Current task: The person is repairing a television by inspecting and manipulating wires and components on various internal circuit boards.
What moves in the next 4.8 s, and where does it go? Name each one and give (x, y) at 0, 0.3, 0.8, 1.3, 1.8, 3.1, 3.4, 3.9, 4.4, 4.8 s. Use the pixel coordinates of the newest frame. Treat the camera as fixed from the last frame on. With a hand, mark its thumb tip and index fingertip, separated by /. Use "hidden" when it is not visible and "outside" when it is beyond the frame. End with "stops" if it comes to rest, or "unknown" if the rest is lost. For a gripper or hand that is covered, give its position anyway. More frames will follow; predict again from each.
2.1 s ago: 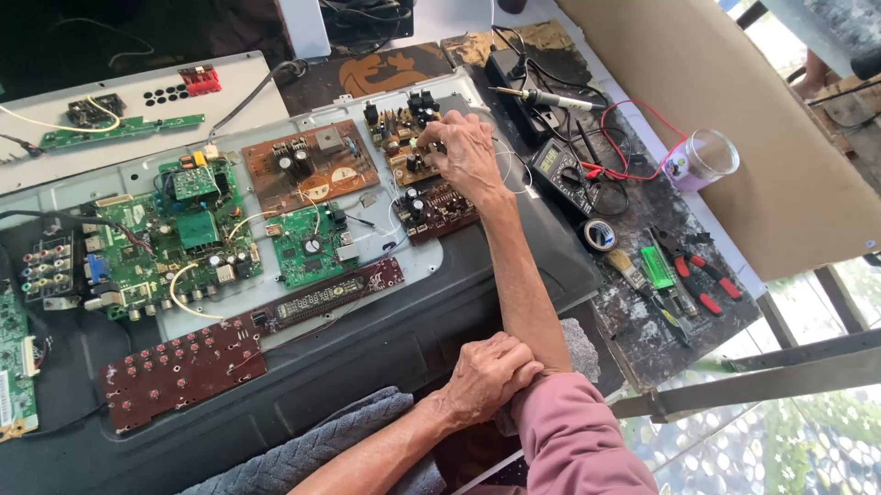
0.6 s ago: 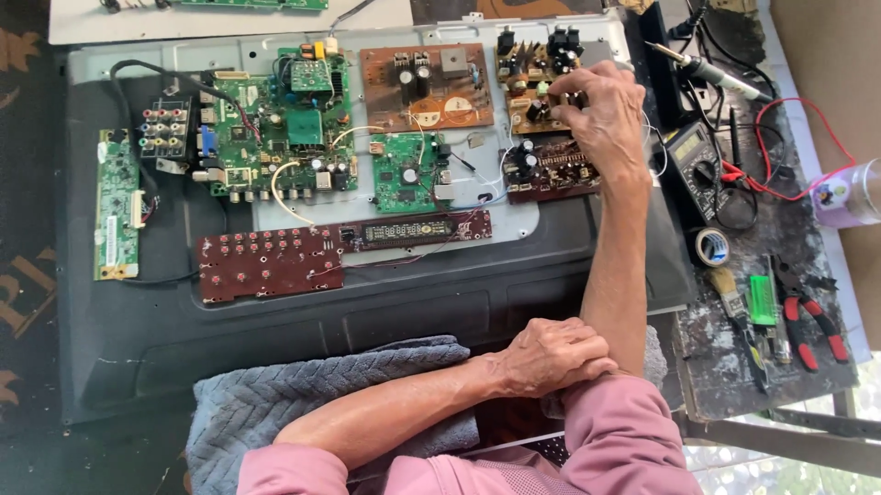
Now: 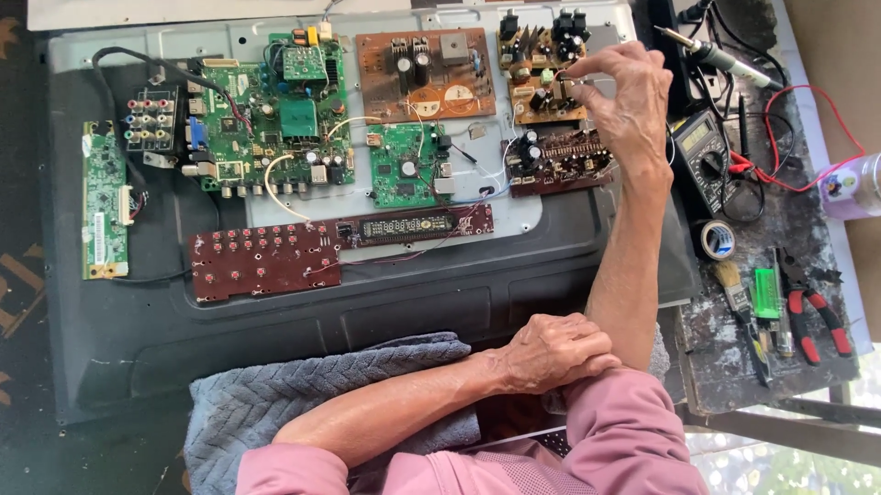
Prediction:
right hand: (568, 91)/(571, 73) (558, 105)/(565, 75) (553, 105)/(560, 79) (554, 104)/(558, 79) (554, 105)/(559, 79) (550, 101)/(556, 80) (551, 95)/(558, 69) (501, 97)/(499, 99) (485, 102)/(502, 126) (483, 107)/(481, 124)

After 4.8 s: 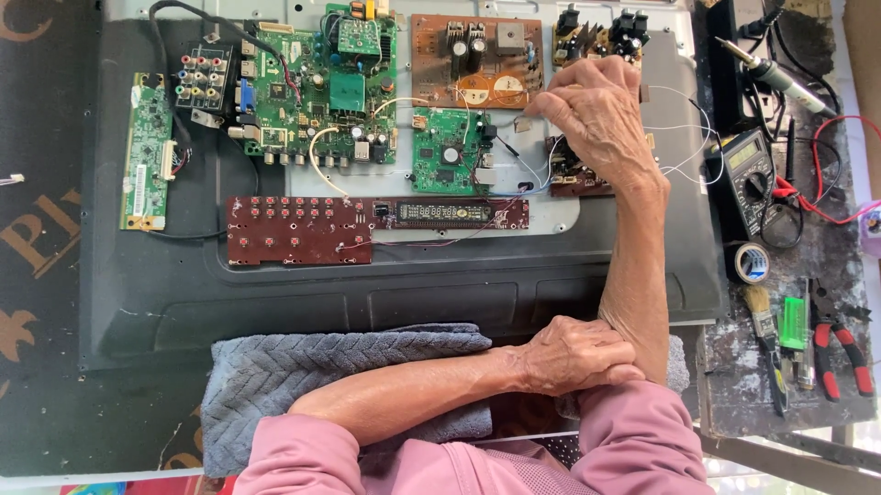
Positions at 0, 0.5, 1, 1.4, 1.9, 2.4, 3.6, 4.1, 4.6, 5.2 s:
thin white wire: (691, 128) (691, 128) (691, 128) (678, 126) (668, 124) (670, 86) hidden (723, 157) stops
right hand: (537, 99)/(530, 118) (567, 80)/(554, 99) (597, 119)/(603, 116) (638, 91)/(645, 88) (646, 90)/(650, 85) (646, 99)/(654, 77) (629, 99)/(634, 82) (619, 104)/(623, 80) stops

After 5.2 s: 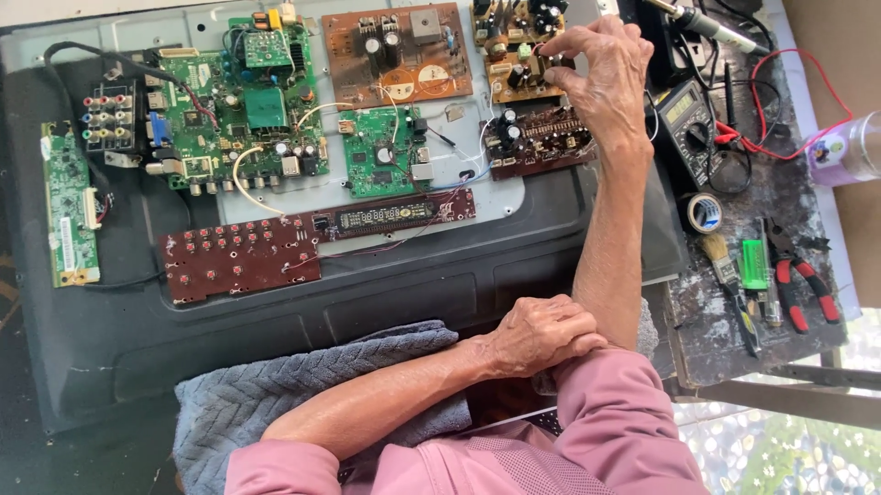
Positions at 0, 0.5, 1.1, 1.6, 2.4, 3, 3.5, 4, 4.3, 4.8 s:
thin white wire: (654, 113) (654, 113) (654, 113) (654, 113) (583, 96) (576, 91) (574, 93) (565, 95) stops
right hand: (544, 75)/(545, 53) (546, 72)/(549, 51) (566, 73)/(576, 65) (562, 133)/(564, 131) (594, 108)/(595, 103) (577, 92)/(591, 94) (575, 95)/(590, 93) (569, 95)/(581, 95) stops

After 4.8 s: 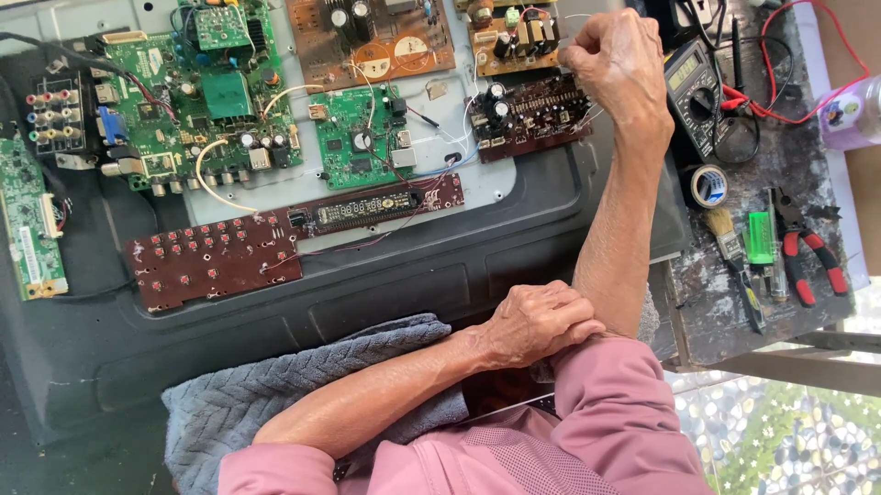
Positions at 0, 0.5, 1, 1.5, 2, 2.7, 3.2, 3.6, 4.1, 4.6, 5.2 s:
thin white wire: (560, 62) (559, 61) (561, 55) (562, 59) (552, 57) (552, 44) (573, 51) (594, 59) stops
right hand: (565, 55)/(576, 64) (567, 61)/(574, 60) (565, 54)/(572, 57) (566, 62)/(570, 61) (570, 60)/(565, 61) (555, 49)/(569, 39) (547, 35)/(555, 0) (538, 41)/(538, 15) (542, 40)/(542, 14) (514, 69)/(509, 68) (495, 93)/(490, 89)

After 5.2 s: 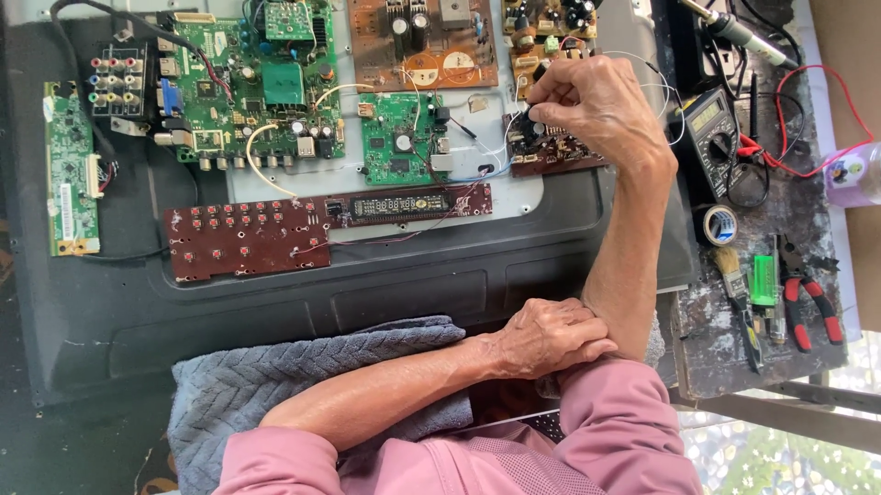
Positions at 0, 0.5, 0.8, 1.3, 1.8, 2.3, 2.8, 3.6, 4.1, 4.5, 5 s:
right hand: (535, 112)/(531, 108) (544, 112)/(531, 104) (545, 91)/(536, 90) (532, 107)/(515, 91) (542, 73)/(523, 73) (555, 91)/(509, 81) (540, 92)/(501, 91) (533, 95)/(501, 97) (515, 85)/(503, 82) (506, 89)/(501, 85) (497, 91)/(494, 91)

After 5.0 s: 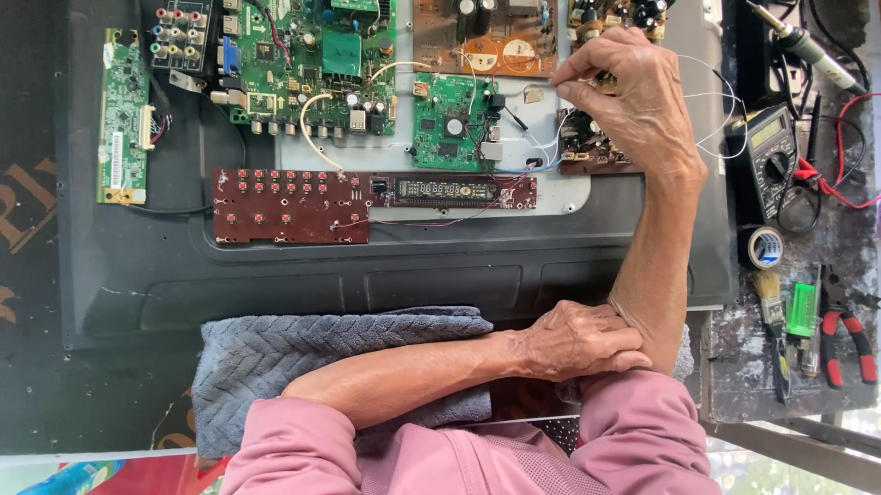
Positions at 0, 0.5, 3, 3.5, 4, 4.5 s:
right hand: (561, 84)/(558, 83) (499, 122)/(492, 101) unknown

